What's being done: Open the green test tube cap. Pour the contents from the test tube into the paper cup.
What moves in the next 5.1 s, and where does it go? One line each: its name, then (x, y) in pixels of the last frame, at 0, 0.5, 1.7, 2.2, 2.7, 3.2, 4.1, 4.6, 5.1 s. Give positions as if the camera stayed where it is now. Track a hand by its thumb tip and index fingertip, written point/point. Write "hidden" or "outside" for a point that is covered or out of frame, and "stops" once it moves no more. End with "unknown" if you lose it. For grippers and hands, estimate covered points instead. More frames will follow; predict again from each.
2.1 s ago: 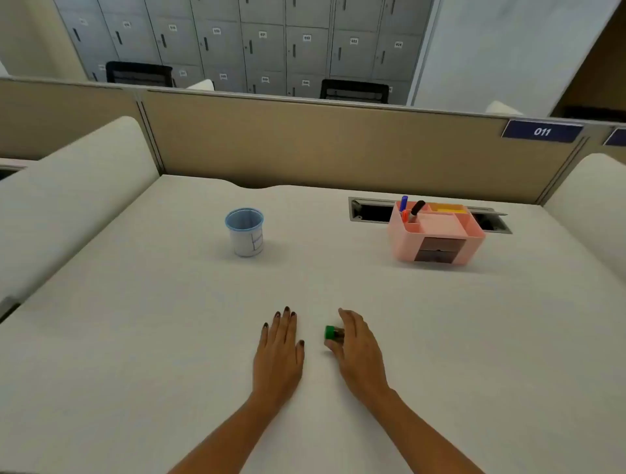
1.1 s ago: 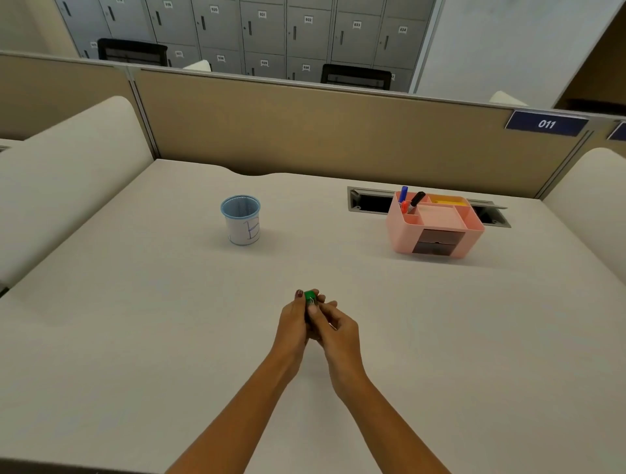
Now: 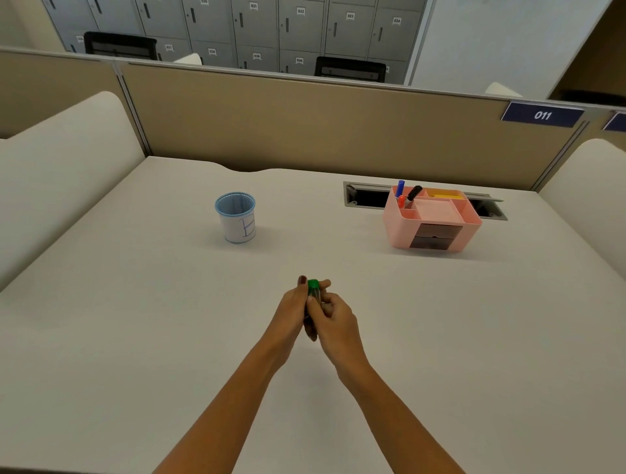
green test tube cap: (313, 284) (301, 272) (299, 257) (299, 309) (304, 330) stops
clear test tube: (315, 298) (310, 289) (315, 280) (338, 281) (330, 281) (295, 229) (252, 188) stops
left hand: (304, 276)/(332, 283) (292, 264)/(316, 273) (286, 250)/(316, 252) (305, 311)/(299, 302) (319, 327)/(301, 310) (258, 255)/(237, 246) (253, 223)/(224, 210) stops
right hand: (310, 295)/(307, 298) (307, 296)/(298, 288) (306, 286)/(312, 270) (333, 285)/(336, 277) (323, 287)/(330, 278) (301, 239)/(300, 230) (258, 183)/(264, 177) (248, 185)/(259, 173) (249, 184)/(258, 172)

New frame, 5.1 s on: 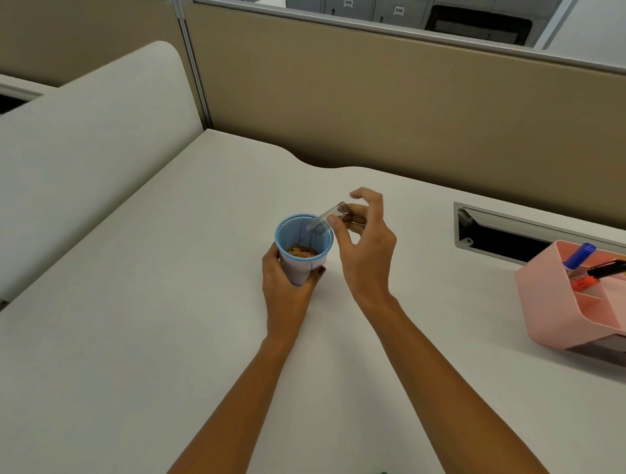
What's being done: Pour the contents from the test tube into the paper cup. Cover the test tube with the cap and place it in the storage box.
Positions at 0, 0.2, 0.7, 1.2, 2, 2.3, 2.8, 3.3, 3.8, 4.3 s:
green test tube cap: outside outside outside outside (372, 421) (367, 412) (382, 419) (383, 415) (378, 424) (396, 421)
clear test tube: (328, 218) (327, 220) (368, 233) (440, 351) outside outside outside outside outside outside
left hand: (323, 268)/(285, 241) (323, 267)/(285, 241) (323, 292)/(273, 261) (360, 418)/(381, 416) (373, 437)/(379, 428) (365, 428)/(376, 430) (375, 445)/(390, 429) (376, 441)/(397, 421) (380, 441)/(383, 427) (393, 444)/(408, 428)
right hand: (331, 216)/(349, 199) (332, 218)/(349, 203) (386, 229)/(417, 223) (463, 357)/(479, 354) outside outside outside outside outside outside

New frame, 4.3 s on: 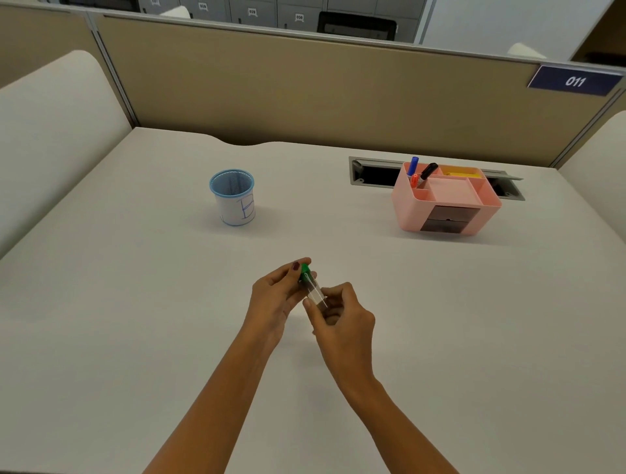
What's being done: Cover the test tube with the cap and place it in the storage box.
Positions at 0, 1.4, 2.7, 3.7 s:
green test tube cap: (305, 270) (313, 277) (478, 184) (466, 175)
clear test tube: (315, 291) (313, 301) (474, 201) (471, 188)
left hand: (298, 268)/(307, 263) (304, 271)/(311, 273) (380, 269)/(358, 242) (379, 268)/(358, 243)
right hand: (304, 300)/(321, 293) (295, 327)/(314, 266) (472, 206)/(482, 203) (473, 185)/(483, 183)

